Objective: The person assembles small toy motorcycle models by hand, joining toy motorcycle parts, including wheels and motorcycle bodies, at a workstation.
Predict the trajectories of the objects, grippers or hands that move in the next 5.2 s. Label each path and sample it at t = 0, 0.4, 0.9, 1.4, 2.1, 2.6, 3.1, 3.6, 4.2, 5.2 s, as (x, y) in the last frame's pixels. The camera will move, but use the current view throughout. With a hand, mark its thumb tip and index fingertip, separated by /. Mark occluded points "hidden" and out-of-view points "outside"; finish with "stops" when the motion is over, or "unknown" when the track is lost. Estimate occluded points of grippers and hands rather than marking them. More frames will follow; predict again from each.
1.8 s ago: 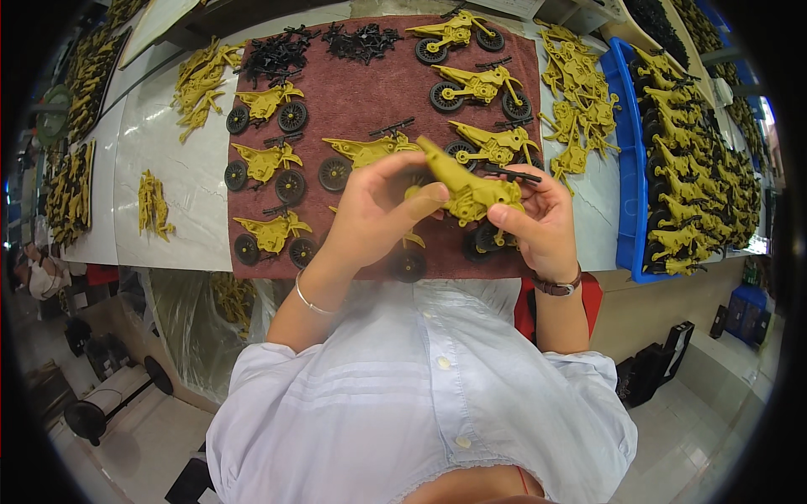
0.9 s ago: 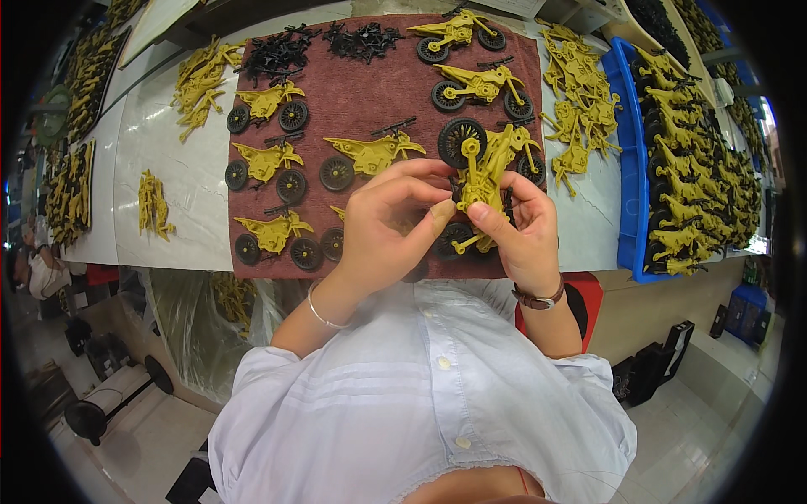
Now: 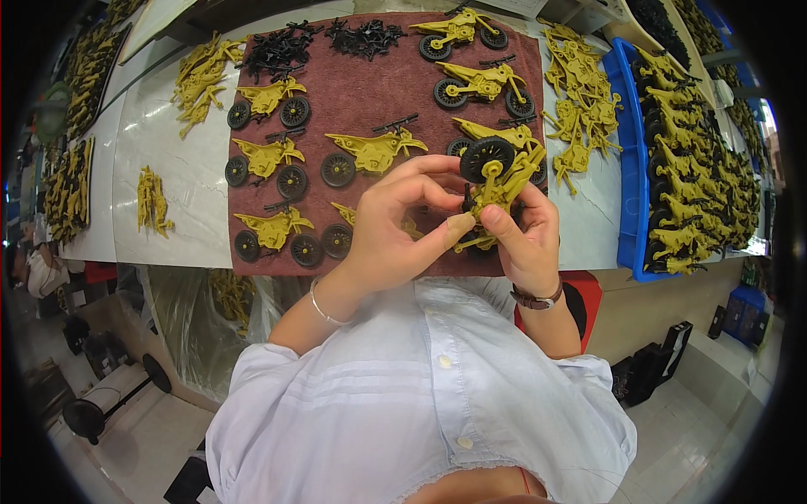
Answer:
yellow toy motorcycle: (497, 192) (493, 187) (488, 187) (488, 194) (475, 209) (456, 210) (445, 196) (421, 205) (385, 190) (358, 79)
yellow motorcycle body half shell: (572, 156) (572, 156) (572, 156) (572, 156) (572, 156) (572, 156) (572, 156) (572, 156) (570, 174) (598, 181)
left hand: (465, 227)/(460, 211) (453, 214)/(456, 201) (452, 219)/(450, 206) (461, 222)/(457, 172) (438, 206)/(437, 162) (455, 237)/(458, 213) (449, 225)/(451, 188) (437, 235)/(436, 187) (378, 200)/(399, 178) (367, 78)/(356, 60)
right hand: (485, 213)/(481, 176) (483, 206)/(474, 176) (477, 210)/(469, 182) (479, 211)/(478, 178) (502, 220)/(506, 180) (480, 224)/(489, 172) (486, 218)/(510, 147) (498, 210)/(505, 179) (556, 182)/(578, 159) (596, 201)/(608, 188)

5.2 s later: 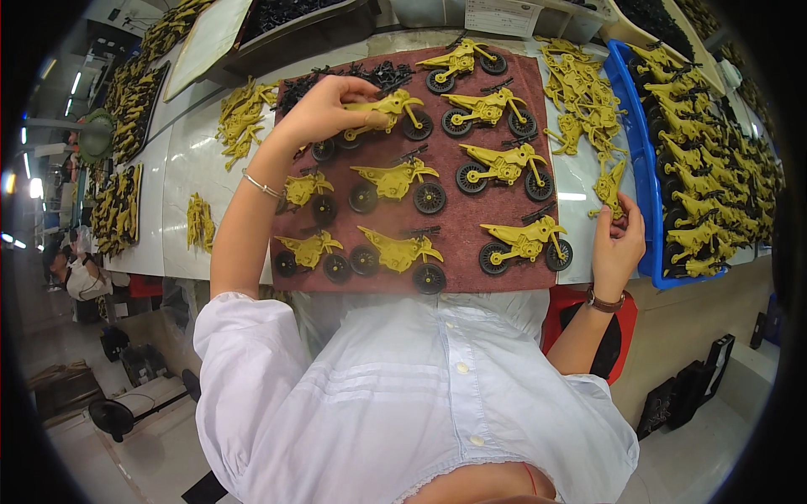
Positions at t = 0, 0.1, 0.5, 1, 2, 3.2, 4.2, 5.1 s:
yellow toy motorcycle: (393, 180) (393, 180) (393, 180) (397, 173) (441, 218) (470, 194) (474, 205) (467, 211)
yellow motorcycle body half shell: (609, 189) (604, 191) (603, 193) (564, 167) (445, 221) hidden hidden hidden
left hand: (382, 115)/(374, 99) (379, 126)/(374, 104) (356, 181)/(356, 167) (364, 159)/(375, 158) (435, 230)/(431, 202) (443, 227)/(448, 212) (453, 239)/(446, 227) (442, 230)/(441, 228)
right hand: (609, 210)/(621, 195) (612, 215)/(619, 200) (610, 215)/(619, 204) (577, 204)/(591, 191) (481, 235)/(477, 211) (482, 223)/(496, 187) (467, 228)/(468, 207) (454, 237)/(455, 216)

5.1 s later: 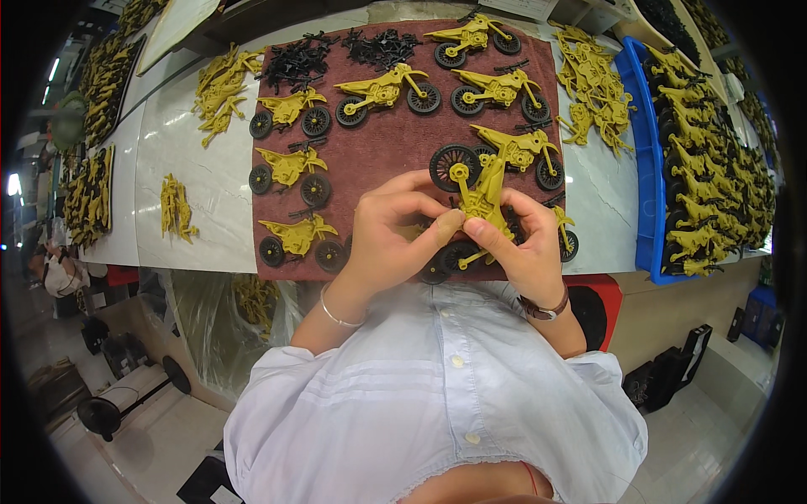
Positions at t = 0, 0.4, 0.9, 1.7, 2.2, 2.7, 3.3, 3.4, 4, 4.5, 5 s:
yellow toy motorcycle: (485, 202) (488, 201) (478, 213) (470, 224) (467, 214) (460, 215) (405, 168) (402, 162) (388, 158) stops
yellow motorcycle body half shell: (580, 118) (580, 118) (580, 118) (580, 118) (580, 118) (580, 118) (584, 126) (583, 128) (603, 148) (592, 175) (597, 180)
left hand: (454, 220)/(452, 218) (453, 232)/(456, 218) (461, 226)/(460, 184) (446, 230)/(440, 159) (424, 196)/(432, 179) (464, 247)/(468, 220) (405, 178)/(399, 143) (400, 173)/(398, 146) (378, 247)/(384, 222) (380, 255)/(383, 241) (390, 246)/(395, 234)
right hand: (469, 229)/(468, 205) (469, 224)/(472, 205) (459, 242)/(464, 215) (486, 241)/(489, 212) (514, 207)/(513, 185) (494, 235)/(502, 174) (588, 154)/(584, 126) (586, 154)/(582, 126) (603, 173)/(605, 150) (606, 202)/(606, 190) (606, 199)/(615, 184)

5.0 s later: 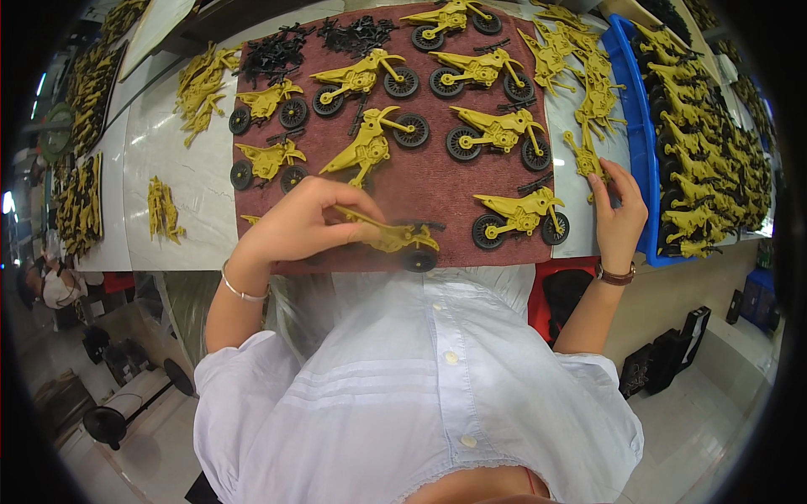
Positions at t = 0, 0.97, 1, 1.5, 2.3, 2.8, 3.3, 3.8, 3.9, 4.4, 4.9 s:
yellow toy motorcycle: (388, 236) (429, 198) (428, 199) (424, 202) (438, 215) (461, 165) (469, 186) (467, 190) stops
yellow motorcycle body half shell: (586, 160) (432, 200) (431, 201) (427, 204) hidden hidden hidden hidden hidden hidden hidden
left hand: (371, 235)/(377, 222) (371, 158)/(416, 176) (370, 158)/(415, 175) (362, 149)/(421, 169) (428, 218)/(435, 190) (432, 206)/(433, 172) (435, 218)/(439, 206) stops
right hand: (597, 179)/(606, 163) (485, 212)/(488, 181) (480, 214)/(482, 183) (472, 214)/(469, 189) (465, 227)/(470, 153) (483, 192)/(497, 142) (456, 218)/(457, 185) (464, 217)/(461, 198) (471, 212)/(463, 198) (466, 212)/(461, 196) (462, 217)/(459, 195)

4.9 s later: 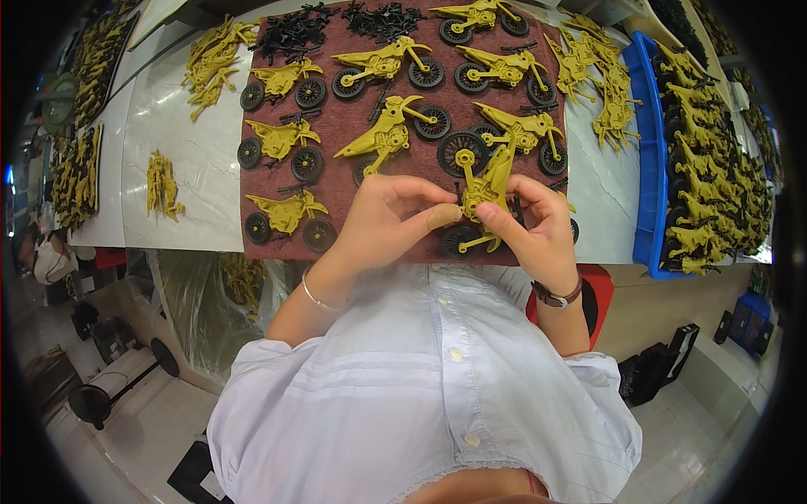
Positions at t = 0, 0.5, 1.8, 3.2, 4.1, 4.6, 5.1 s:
yellow toy motorcycle: (487, 192) (494, 194) (469, 210) (427, 206) (412, 208) stops
yellow toy motorcycle: (285, 210) (285, 210) (285, 210) (285, 210) (286, 217) (268, 210) (458, 178)
yellow motorcycle body half shell: (613, 122) (613, 122) (613, 122) (609, 122) (605, 130) (604, 136) (459, 182)
left hand: (450, 218)/(457, 206) (452, 222)/(459, 206) (459, 234)/(465, 197) (414, 242)/(420, 196) (255, 226)/(245, 211) (236, 199)/(241, 197) (382, 137)/(426, 140)
right hand: (481, 214)/(478, 192) (482, 217)/(481, 194) (483, 224)/(500, 183) (604, 147)/(614, 124) (611, 156)/(621, 145) (611, 157)/(621, 151) (510, 203)/(524, 170)

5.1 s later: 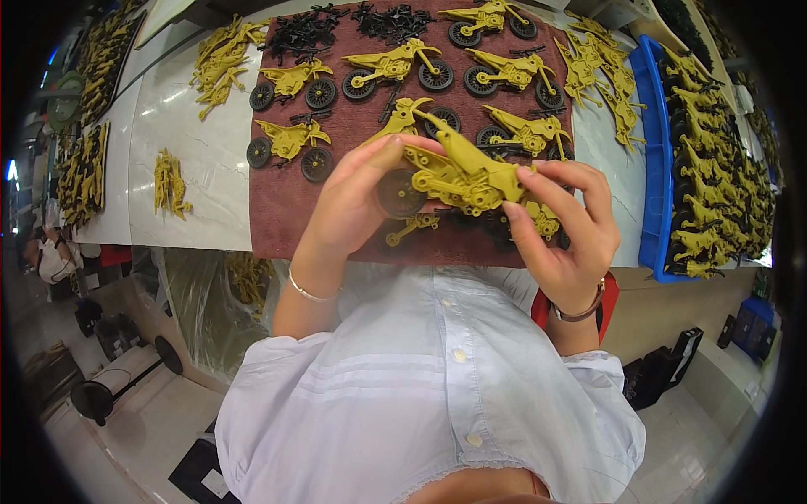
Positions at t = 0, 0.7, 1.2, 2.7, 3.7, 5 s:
yellow toy motorcycle: (469, 180) (470, 187) (486, 202) (501, 181) (490, 193) (468, 202)
left hand: (394, 139)/(437, 143) (437, 158)/(462, 161) (472, 207)/(474, 179) (459, 209)/(464, 201) (473, 207)/(469, 178) (431, 209)/(427, 171)
right hand: (519, 206)/(533, 174) (514, 210)/(513, 183) (523, 207)/(540, 153) (495, 210)/(503, 179) (479, 224)/(492, 183) (499, 222)/(506, 179)

